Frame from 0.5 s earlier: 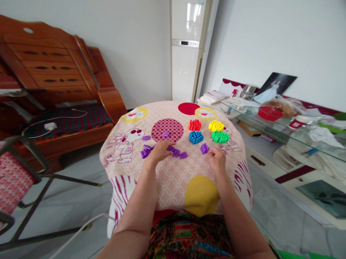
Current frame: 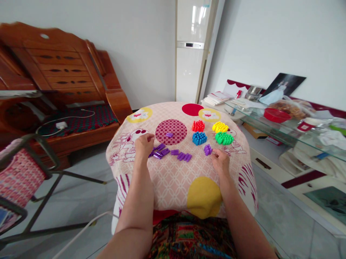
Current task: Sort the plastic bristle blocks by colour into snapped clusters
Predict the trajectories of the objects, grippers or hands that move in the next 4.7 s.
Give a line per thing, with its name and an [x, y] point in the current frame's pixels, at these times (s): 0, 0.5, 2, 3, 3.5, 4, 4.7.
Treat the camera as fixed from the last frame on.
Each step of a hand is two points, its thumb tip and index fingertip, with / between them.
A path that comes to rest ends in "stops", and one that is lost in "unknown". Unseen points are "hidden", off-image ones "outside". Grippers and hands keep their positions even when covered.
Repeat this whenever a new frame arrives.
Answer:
purple bristle block: [150, 138] [150, 138] [162, 150] hidden hidden hidden hidden
purple bristle block: [188, 158] [188, 158] [188, 158] [214, 150] [220, 150] [219, 152] [212, 155]
left hand: [153, 139]/[156, 138] [162, 145]/[166, 146] [165, 154]/[165, 152] [208, 152]/[213, 148] [200, 152]/[204, 146] stops
right hand: [213, 154]/[210, 152] [213, 154]/[210, 152] [213, 154]/[210, 152] [215, 151]/[213, 152] [220, 151]/[220, 149] [220, 152]/[220, 147] [217, 150]/[217, 149]

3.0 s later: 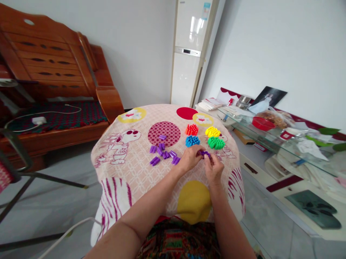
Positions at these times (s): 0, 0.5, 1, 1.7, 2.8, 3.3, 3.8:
purple bristle block: [173, 154] [173, 154] [173, 154] [173, 154] hidden [177, 152] [195, 154]
left hand: [200, 156]/[205, 152] [193, 156]/[197, 150] [191, 155]/[196, 151] [192, 154]/[197, 152] [184, 151]/[188, 145] [178, 153]/[179, 150] [194, 158]/[196, 152]
right hand: [207, 156]/[206, 156] [212, 155]/[212, 154] [211, 156]/[212, 152] [209, 155]/[209, 153] unknown

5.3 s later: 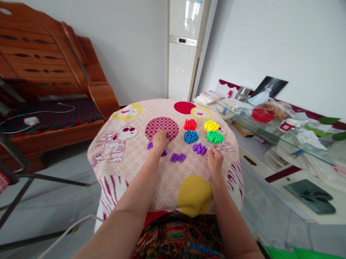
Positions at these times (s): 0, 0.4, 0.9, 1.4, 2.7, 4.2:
purple bristle block: [167, 135] [193, 149] [194, 150] hidden hidden hidden
purple bristle block: [150, 145] [150, 145] [150, 145] [150, 145] [150, 145] [158, 139]
left hand: [166, 138]/[170, 136] [189, 151]/[195, 149] [191, 154]/[195, 149] [187, 150]/[191, 145] [203, 155]/[208, 154] [162, 141]/[162, 135]

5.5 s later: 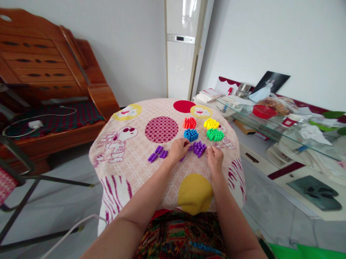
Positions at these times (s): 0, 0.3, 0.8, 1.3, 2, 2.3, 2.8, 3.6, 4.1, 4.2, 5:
purple bristle block: [159, 150] [159, 150] [163, 145] [166, 141] [191, 147] [191, 148] hidden hidden hidden hidden hidden
purple bristle block: [174, 156] [174, 156] [174, 156] [174, 156] [175, 155] [176, 154] [177, 153] [192, 152] [194, 150] hidden hidden
left hand: [189, 145]/[190, 145] [190, 143]/[192, 145] [175, 142]/[175, 138] [169, 144]/[170, 139] [191, 152]/[191, 145] [184, 148]/[185, 141] [175, 158]/[178, 153] [192, 155]/[194, 152] [193, 154]/[194, 150] [188, 151]/[188, 148] [165, 153]/[168, 152]

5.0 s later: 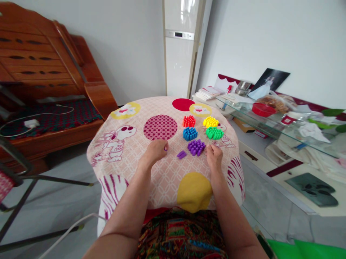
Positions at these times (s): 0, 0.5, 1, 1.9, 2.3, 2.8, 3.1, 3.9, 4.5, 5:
purple bristle block: [165, 148] [186, 145] hidden hidden hidden hidden hidden hidden hidden hidden
purple bristle block: [182, 155] [182, 155] [182, 155] [187, 153] [191, 152] hidden hidden hidden hidden hidden
purple bristle block: [151, 157] [151, 157] [151, 157] [151, 157] [151, 157] [151, 157] [152, 156] [187, 141] hidden hidden
left hand: [164, 151]/[167, 151] [186, 149]/[187, 147] [184, 149]/[181, 146] [189, 156]/[189, 154] [193, 158]/[192, 152] [156, 147]/[156, 145] [150, 158]/[152, 156] [185, 142]/[189, 141] [180, 137]/[186, 136] [181, 129]/[185, 128]

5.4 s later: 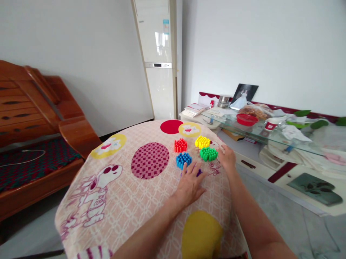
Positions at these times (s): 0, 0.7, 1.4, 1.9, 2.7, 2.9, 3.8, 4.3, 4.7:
red block cluster: [181, 145] [181, 145] [180, 147] [167, 157] [173, 166] [167, 167] [153, 166] [154, 165] hidden
yellow block cluster: [202, 142] [202, 142] [192, 149] [180, 161] [180, 157] [171, 158] [144, 162] [145, 163] [139, 165]
blue block cluster: [183, 160] [157, 154] [160, 153] [156, 158] [165, 160] [159, 158] [149, 158] [152, 157] [151, 156]
green block cluster: [208, 154] [157, 173] [157, 175] [157, 175] [162, 181] [162, 184] [156, 185] [153, 186] [146, 176]
purple block cluster: [192, 173] [161, 189] [165, 193] [165, 193] [165, 193] [165, 193] [165, 193] [165, 198] [154, 183]
left hand: [204, 189]/[207, 175] [149, 155]/[150, 152] [150, 156]/[149, 152] [149, 155]/[147, 151] [159, 151]/[165, 148] [154, 151]/[158, 147] [138, 154]/[143, 154] [135, 154]/[142, 151] [131, 155]/[140, 154]
right hand: [218, 149]/[218, 147] [164, 154]/[163, 147] [190, 138]/[190, 138] [163, 152]/[161, 150] [184, 152]/[186, 147] [171, 150]/[173, 147] [153, 159]/[151, 156] [160, 204]/[153, 186] [158, 177]/[149, 167]

